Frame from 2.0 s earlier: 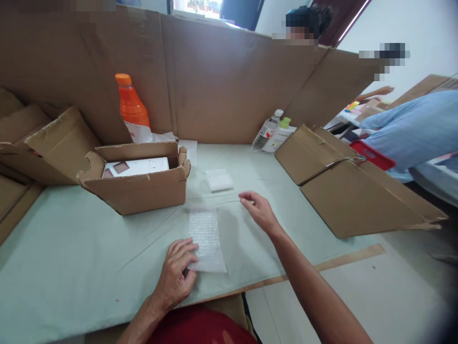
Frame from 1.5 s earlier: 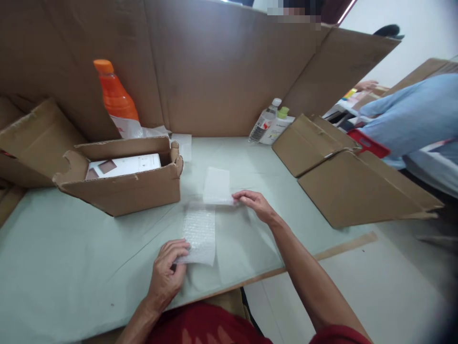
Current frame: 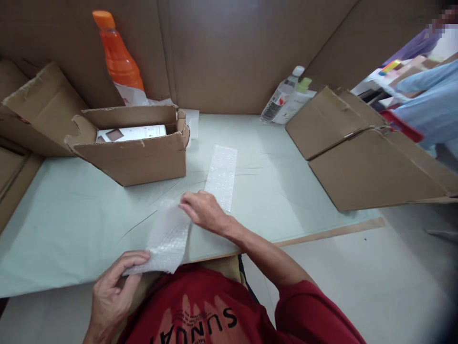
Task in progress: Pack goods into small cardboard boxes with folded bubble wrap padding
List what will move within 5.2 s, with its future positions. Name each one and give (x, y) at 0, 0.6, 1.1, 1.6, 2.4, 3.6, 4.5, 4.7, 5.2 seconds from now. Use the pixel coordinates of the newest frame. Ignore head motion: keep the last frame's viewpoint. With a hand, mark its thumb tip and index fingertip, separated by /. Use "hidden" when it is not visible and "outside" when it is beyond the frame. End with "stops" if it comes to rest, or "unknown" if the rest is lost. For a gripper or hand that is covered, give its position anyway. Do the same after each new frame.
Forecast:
folded bubble wrap sheet: (167, 239) (218, 204) (223, 193) (223, 191) (220, 207) (213, 216) (206, 224) (205, 229) (192, 132)
narrow bubble wrap strip: (222, 177) (225, 164) (226, 163) (226, 166) (225, 180) (218, 197) (207, 221) (206, 227) (191, 130)
left hand: (138, 266)/(146, 263) (198, 226)/(208, 224) (209, 197)/(215, 192) (212, 187)/(217, 177) (208, 209)/(216, 193) (205, 210)/(202, 195) (210, 234)/(202, 210) (206, 241)/(212, 228) (145, 184)/(148, 176)
right hand: (180, 204)/(181, 204) (223, 175)/(223, 176) (231, 180)/(225, 178) (223, 211)/(220, 205) (230, 207)/(222, 203) (221, 223)/(216, 213) (212, 224)/(212, 219) (212, 230)/(210, 213) (201, 123)/(204, 129)

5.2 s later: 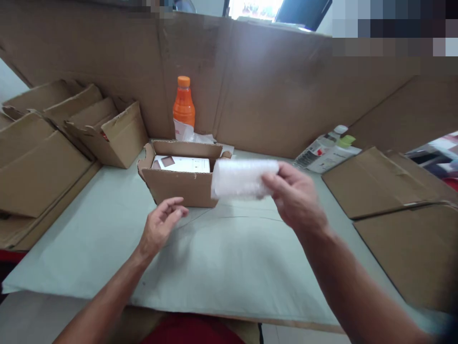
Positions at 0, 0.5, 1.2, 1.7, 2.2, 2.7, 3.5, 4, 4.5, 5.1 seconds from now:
folded bubble wrap sheet: (243, 180) (224, 163) (215, 167) (221, 165) (150, 168) hidden hidden hidden hidden hidden
narrow bubble wrap strip: (243, 178) (224, 162) (215, 167) (221, 165) (150, 168) hidden hidden hidden hidden hidden
cardboard box with white carton: (182, 177) (182, 177) (182, 177) (195, 175) (118, 198) (74, 180) (78, 177) stops
cardboard box with white carton: (419, 253) (419, 253) (419, 253) (419, 253) (419, 253) (419, 253) (419, 253) (392, 255) (366, 256) (226, 223)
white product carton: hidden hidden hidden hidden hidden hidden hidden hidden (363, 223) (225, 218)
left hand: (182, 213)/(183, 203) (179, 208)/(180, 206) (172, 206)/(174, 206) (171, 193)/(166, 183) (100, 236)/(89, 227) (82, 217)/(56, 209) unknown
right hand: (256, 175)/(253, 177) (230, 154)/(234, 154) (224, 164)/(222, 169) (220, 193)/(224, 186) (160, 193)/(160, 179) (116, 192)/(122, 173) (144, 240)/(142, 239) unknown

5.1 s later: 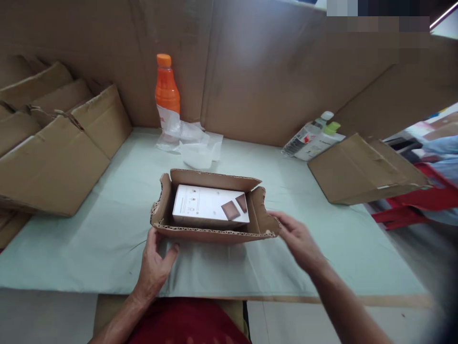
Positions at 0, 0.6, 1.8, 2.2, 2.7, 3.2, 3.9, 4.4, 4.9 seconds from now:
cardboard box with white carton: (213, 210) (167, 192) (173, 198) (173, 192) (164, 189) (171, 190) (196, 160) stops
large bubble wrap sheet: (180, 132) (180, 132) (186, 136) (249, 206) (249, 206) (249, 206) (249, 206) (257, 212) (195, 243)
white product carton: (211, 205) (173, 185) (176, 190) (175, 186) (154, 176) (165, 182) (193, 147) stops
left hand: (175, 241)/(167, 225) (152, 219)/(138, 212) (152, 220)/(141, 214) (155, 220)/(143, 215) (153, 218)/(142, 211) (151, 219)/(136, 209) (173, 182)/(164, 175) outside/(196, 315) unknown
right hand: (269, 219)/(264, 221) (219, 205)/(208, 198) (209, 137)/(206, 132) (276, 186)/(275, 185) (171, 211)/(192, 197) (226, 208)/(225, 192) (223, 194)/(226, 177) (244, 232)/(239, 226) (224, 289)/(204, 285)

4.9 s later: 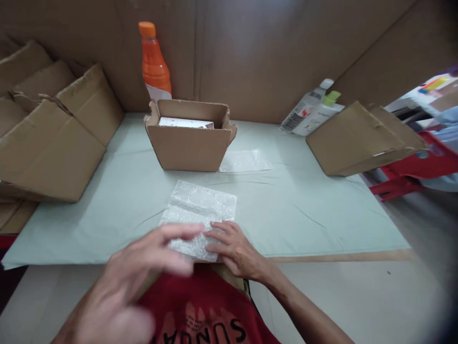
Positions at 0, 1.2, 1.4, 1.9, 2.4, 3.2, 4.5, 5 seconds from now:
large bubble wrap sheet: (198, 218) (203, 212) (201, 216) (201, 224) (197, 221) (194, 220) (200, 231) (203, 234)
right hand: (226, 254)/(207, 251) (229, 209)/(229, 200) (227, 215)/(226, 212) (223, 242)/(221, 228) (210, 260)/(202, 247) (210, 270)/(200, 248) (206, 229)/(202, 225) (202, 229)/(207, 220)

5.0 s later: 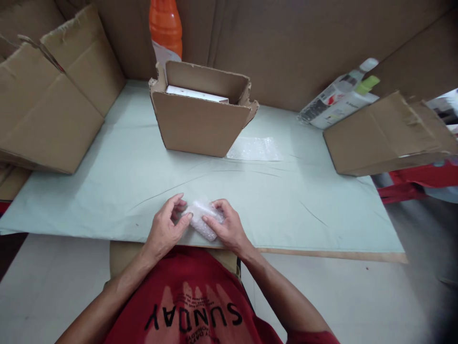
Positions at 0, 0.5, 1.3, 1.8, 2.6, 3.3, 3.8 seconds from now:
large bubble wrap sheet: (203, 220) (206, 220) (196, 203) (215, 160) (240, 99) (235, 103) (237, 104)
left hand: (189, 213)/(184, 197) (194, 222)/(198, 218) (195, 208)/(196, 198) (196, 178)/(196, 164) (182, 111)/(192, 102) (187, 115)/(193, 100) (176, 130)/(163, 102)
right hand: (203, 215)/(208, 206) (203, 229)/(207, 200) (202, 206)/(206, 196) (222, 160)/(225, 157) (240, 100)/(248, 96) (236, 115)/(238, 120) (242, 134)/(247, 121)

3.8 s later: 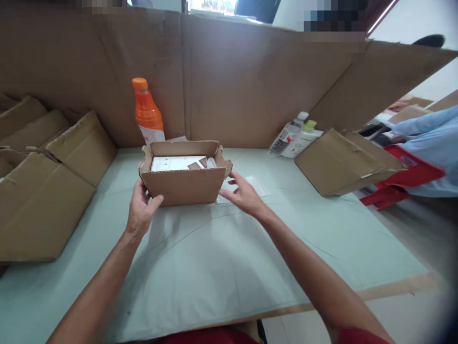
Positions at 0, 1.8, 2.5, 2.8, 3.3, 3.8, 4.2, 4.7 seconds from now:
cardboard box with white carton: (185, 176) (122, 155) (101, 149) (108, 152) stops
cardboard box with tissue packs: (343, 162) (343, 162) (343, 162) (343, 162) (343, 162) (343, 162) (340, 166) (242, 211)
small bubble wrap pouch: (250, 187) (250, 187) (250, 187) (250, 187) (261, 181) (222, 165) stops
white product carton: (179, 163) (120, 143) (104, 135) (107, 133) hidden hidden hidden hidden
left hand: (161, 194)/(148, 172) (103, 190)/(103, 185) (119, 196)/(105, 188) (123, 197)/(112, 190) (156, 212)/(150, 206) unknown
right hand: (221, 186)/(224, 172) (136, 185)/(144, 175) (127, 183)/(129, 169) (191, 211)/(190, 199) (237, 180)/(231, 179) (267, 163)/(271, 151) (344, 150)/(353, 164) (295, 242)/(289, 240)

